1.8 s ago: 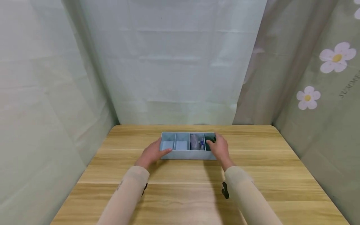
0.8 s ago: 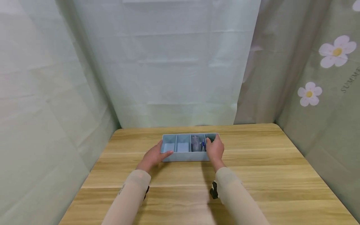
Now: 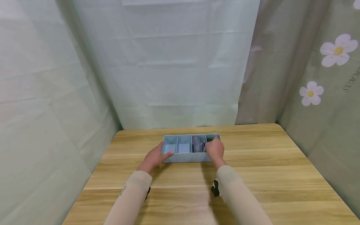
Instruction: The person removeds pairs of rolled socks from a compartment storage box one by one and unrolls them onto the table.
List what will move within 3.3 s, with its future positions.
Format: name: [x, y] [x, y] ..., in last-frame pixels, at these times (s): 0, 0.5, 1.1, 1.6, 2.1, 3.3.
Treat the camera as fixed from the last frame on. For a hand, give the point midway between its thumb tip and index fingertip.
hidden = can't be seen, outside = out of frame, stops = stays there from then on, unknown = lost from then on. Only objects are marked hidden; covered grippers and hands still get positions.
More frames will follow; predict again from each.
right hand: [206, 144] [206, 142] [207, 143] [207, 143] [207, 147] [213, 137]

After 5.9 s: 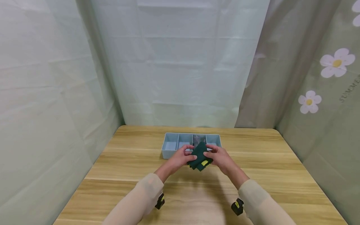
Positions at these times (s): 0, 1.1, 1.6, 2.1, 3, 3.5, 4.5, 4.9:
dark green pair of socks: [200, 156] [200, 161] [202, 169] [205, 174] [206, 175] [207, 175] [210, 181] [213, 184]
left hand: [190, 152] [190, 158] [193, 164] [192, 167] [193, 169] [193, 170] [199, 172] [199, 174]
right hand: [198, 149] [199, 155] [196, 161] [201, 166] [202, 167] [202, 164] [210, 175] [213, 178]

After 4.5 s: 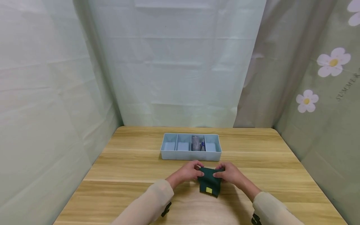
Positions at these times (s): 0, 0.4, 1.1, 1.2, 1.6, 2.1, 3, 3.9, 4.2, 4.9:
left hand: [198, 172] [198, 174] [194, 175] [194, 175] [196, 178] [201, 186] [203, 189] stops
right hand: [209, 174] [212, 178] [208, 180] [208, 180] [210, 179] [210, 180] [210, 180] [213, 175] [212, 176] [217, 171]

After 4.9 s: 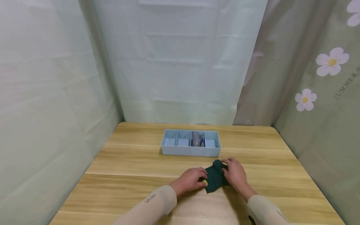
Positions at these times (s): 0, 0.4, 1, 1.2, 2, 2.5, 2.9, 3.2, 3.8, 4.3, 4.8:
dark green pair of socks: [215, 176] [214, 176] [219, 176] [219, 176] [220, 177] [220, 176] [222, 176] [223, 175] stops
right hand: [216, 166] [214, 169] [223, 166] [223, 165] [225, 166] [227, 165] [229, 167] [233, 163] [231, 165] [240, 162] [236, 159]

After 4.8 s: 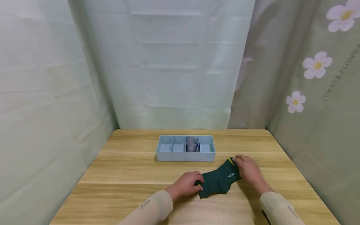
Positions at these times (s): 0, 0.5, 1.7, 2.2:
left hand: [197, 187] [201, 187] [197, 183] [201, 178]
right hand: [231, 162] [230, 169] [233, 172] [228, 170]

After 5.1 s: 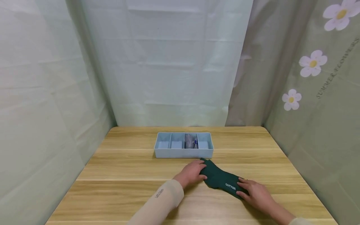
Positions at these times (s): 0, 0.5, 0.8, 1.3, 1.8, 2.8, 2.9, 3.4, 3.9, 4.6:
dark green pair of socks: [223, 180] [223, 180] [224, 182] [226, 185] [224, 186] [227, 185] stops
left hand: [200, 172] [205, 177] [207, 177] [210, 175] [209, 182] [211, 178] [211, 177] [207, 176] [205, 177] [205, 180]
right hand: [231, 189] [228, 188] [228, 192] [227, 198] [218, 187] [220, 187] [220, 187] [226, 179] stops

